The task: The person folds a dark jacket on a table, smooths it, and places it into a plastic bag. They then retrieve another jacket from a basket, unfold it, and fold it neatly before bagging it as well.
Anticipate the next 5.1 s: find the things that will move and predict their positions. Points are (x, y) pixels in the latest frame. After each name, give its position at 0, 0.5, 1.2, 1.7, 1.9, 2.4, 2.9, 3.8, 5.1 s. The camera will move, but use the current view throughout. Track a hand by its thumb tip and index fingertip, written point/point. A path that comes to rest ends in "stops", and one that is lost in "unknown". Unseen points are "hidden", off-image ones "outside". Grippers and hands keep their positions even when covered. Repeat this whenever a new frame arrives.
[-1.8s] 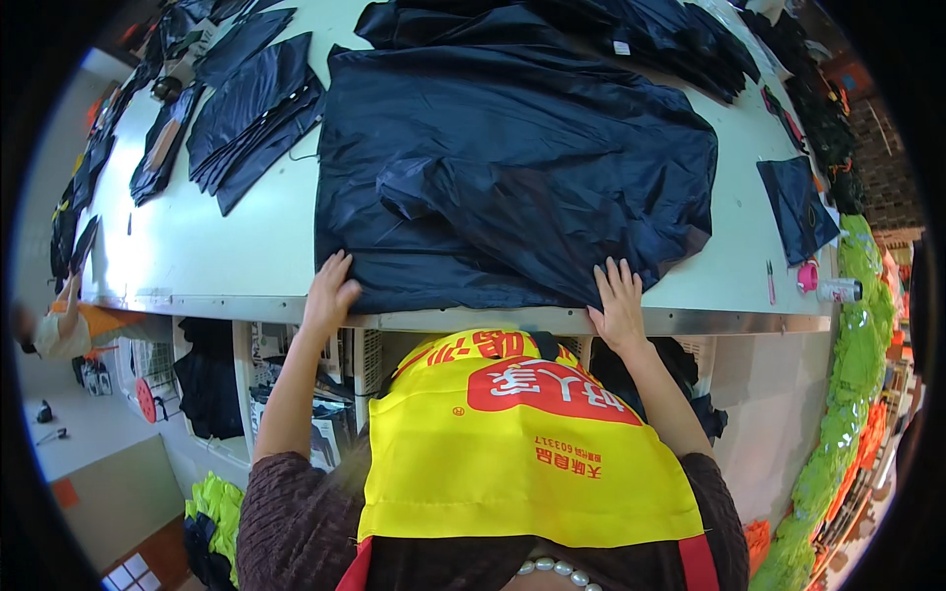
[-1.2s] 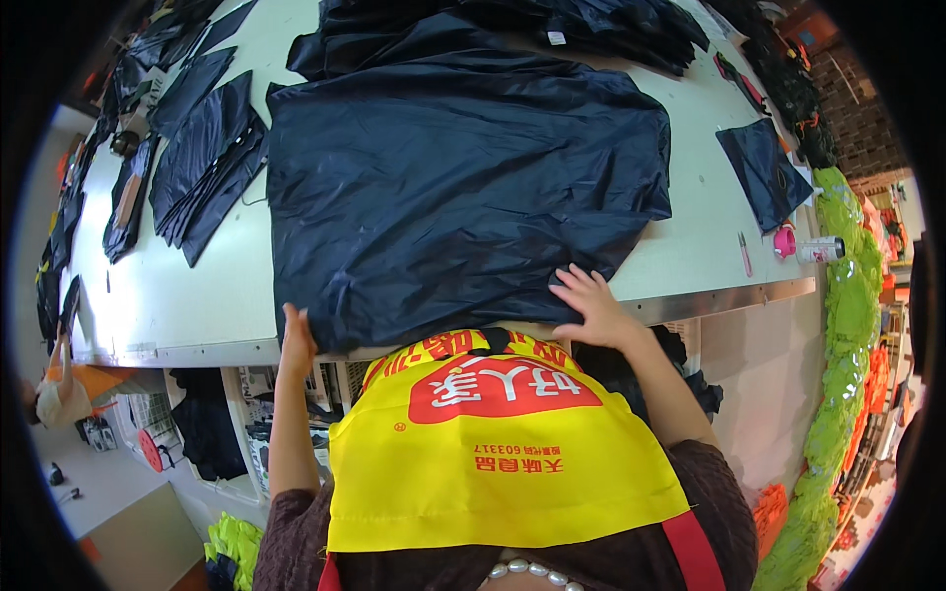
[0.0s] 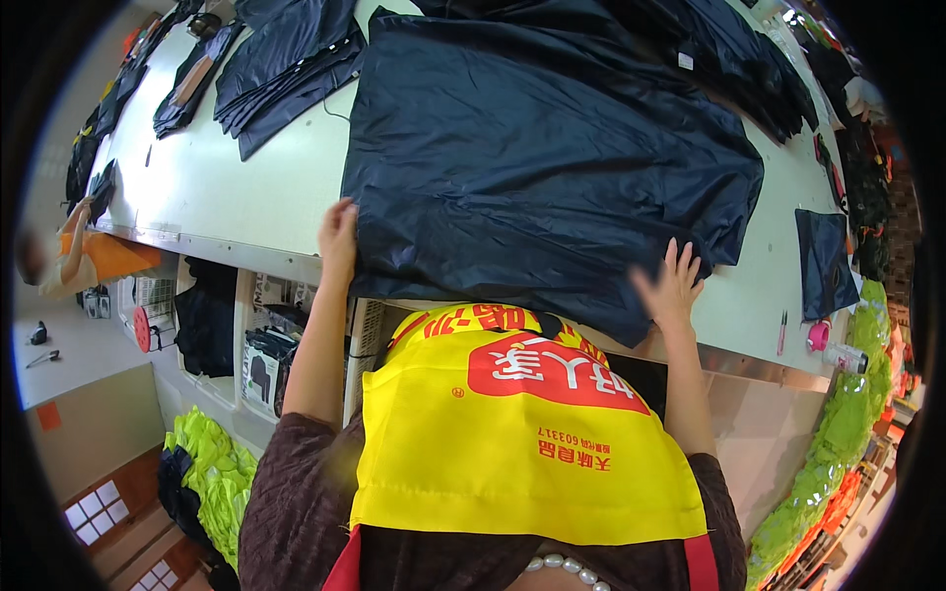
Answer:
dark navy jacket: (547, 170) (544, 175) (548, 221) (546, 212) (542, 200) (528, 180) (541, 166) (561, 174) (531, 175)
left hand: (347, 209)/(346, 195) (372, 297)/(387, 263) (360, 242)/(364, 224) (467, 285)/(470, 240) (467, 285)/(469, 242) (465, 284)/(471, 248) (428, 74)/(410, 61) (373, 114)/(380, 117) (344, 93)/(349, 102)
right hand: (634, 270)/(672, 239) (669, 317)/(659, 278) (662, 302)/(674, 307) (594, 318)/(611, 275) (609, 262)/(624, 231) (660, 81)/(672, 86) (672, 97)/(687, 104) (688, 198)/(689, 174) (604, 124)/(625, 93)

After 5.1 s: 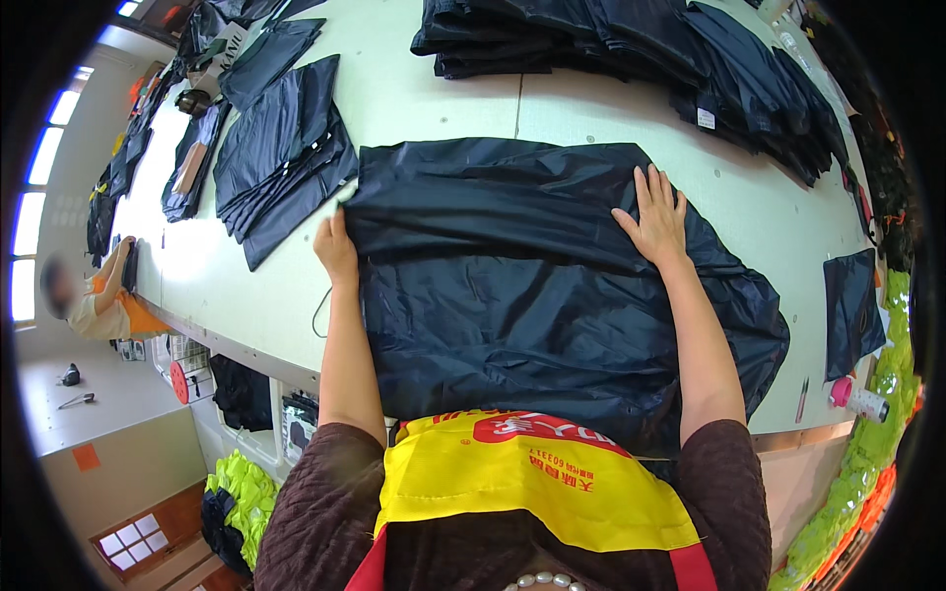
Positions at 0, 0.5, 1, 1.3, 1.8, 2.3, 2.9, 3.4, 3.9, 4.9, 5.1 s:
dark navy jacket: (540, 288) (542, 281) (543, 283) (554, 286) (554, 280) (507, 354) (566, 325) (570, 306) (626, 307) stops
folded dark navy trousers: (743, 66) (743, 66) (743, 66) (743, 66) (743, 66) (743, 66) (743, 66) (743, 66) (743, 66) (759, 78) (804, 111)
left hand: (336, 209)/(344, 214) (377, 199)/(378, 185) (346, 164)/(340, 150) (399, 210)/(402, 186) (399, 182)/(377, 156) (338, 300)/(336, 286) (370, 335)/(361, 308) (393, 335)/(381, 321) (526, 307)/(526, 275) (533, 316)/(524, 304) (534, 311)/(529, 294)

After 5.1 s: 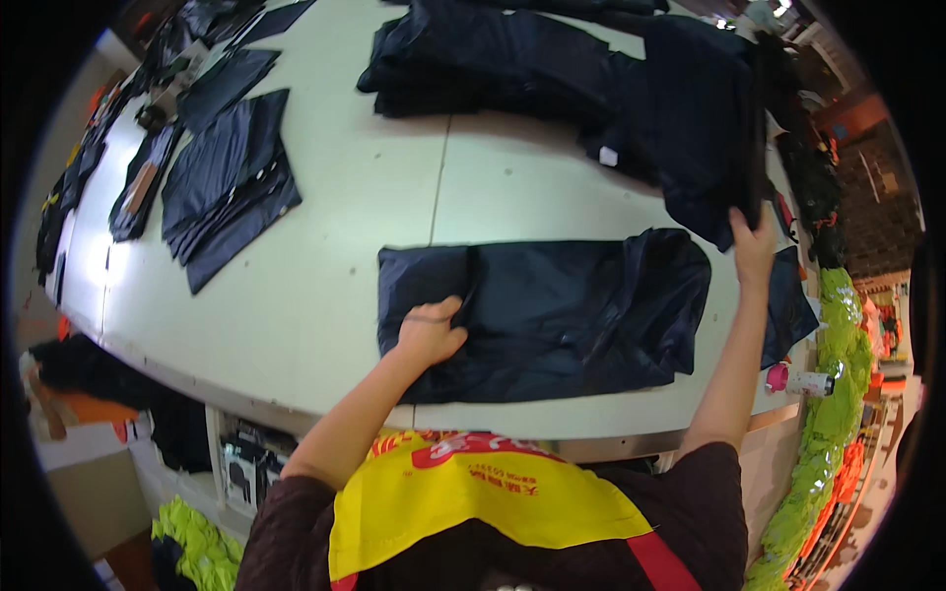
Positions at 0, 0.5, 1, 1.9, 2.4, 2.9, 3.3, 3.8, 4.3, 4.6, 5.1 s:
dark navy jacket: (540, 318) (595, 326) (601, 323) (475, 296) (435, 336) (456, 326) (453, 324) (464, 326) (486, 317) (485, 338) (628, 334)
folded dark navy trousers: (707, 126) (475, 301) (474, 308) hidden hidden hidden hidden hidden hidden hidden hidden
left hand: (457, 330)/(451, 315) (492, 422)/(485, 381) (479, 357)/(472, 300) (480, 372)/(482, 343) (453, 357)/(455, 315) (487, 338)/(496, 297) (454, 384)/(468, 357) (426, 375)/(435, 363) (469, 331)/(468, 320) (439, 316)/(461, 301) (243, 161)/(243, 163)
right hand: (730, 204)/(739, 187) (547, 360)/(528, 341) (688, 299)/(699, 287) (389, 350)/(398, 321) (514, 384)/(512, 376) (462, 315)/(484, 280) (497, 309)/(530, 239) (499, 310)/(517, 289) (451, 351)/(497, 284) (504, 374)/(520, 310) (613, 346)/(638, 303)

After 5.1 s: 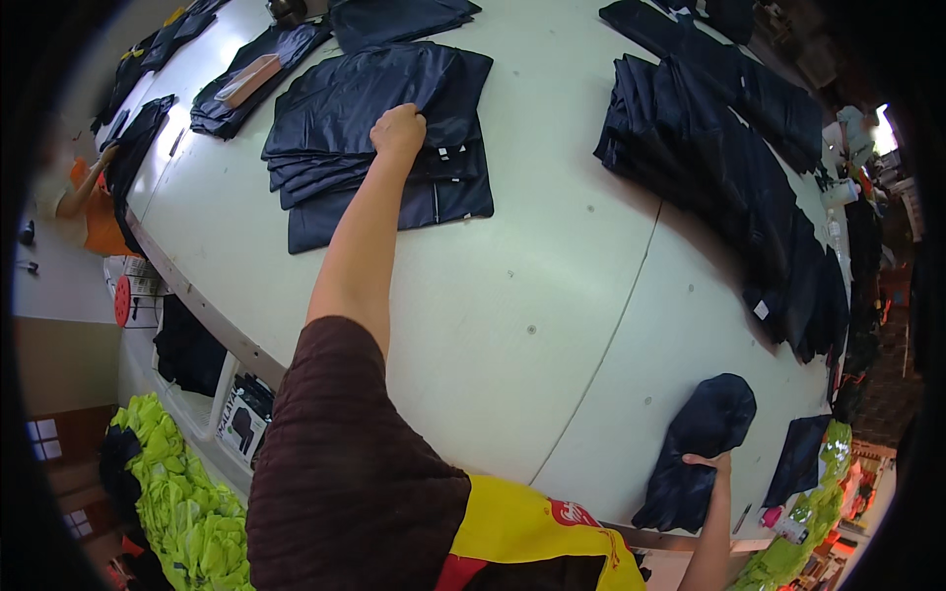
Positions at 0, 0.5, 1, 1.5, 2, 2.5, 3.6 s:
dark navy jacket: (698, 451) (697, 451) (688, 458) (607, 482) (616, 455) (635, 462) (607, 444)
flat dark navy storage bag: (370, 103) (584, 376) (595, 395) (620, 407) (657, 420) (699, 404) (680, 409)
left hand: (416, 118)/(412, 118) (577, 434)/(579, 421) (564, 421)/(567, 412) (590, 421)/(585, 419) (598, 470)/(611, 456) (581, 468)/(599, 449) (571, 447)/(580, 431)
right hand: (686, 458)/(714, 427) (696, 451)/(702, 441) (686, 461)/(707, 427) (616, 496)/(635, 458) (620, 421)/(635, 401) (663, 411)/(658, 400) (629, 473)/(649, 447)

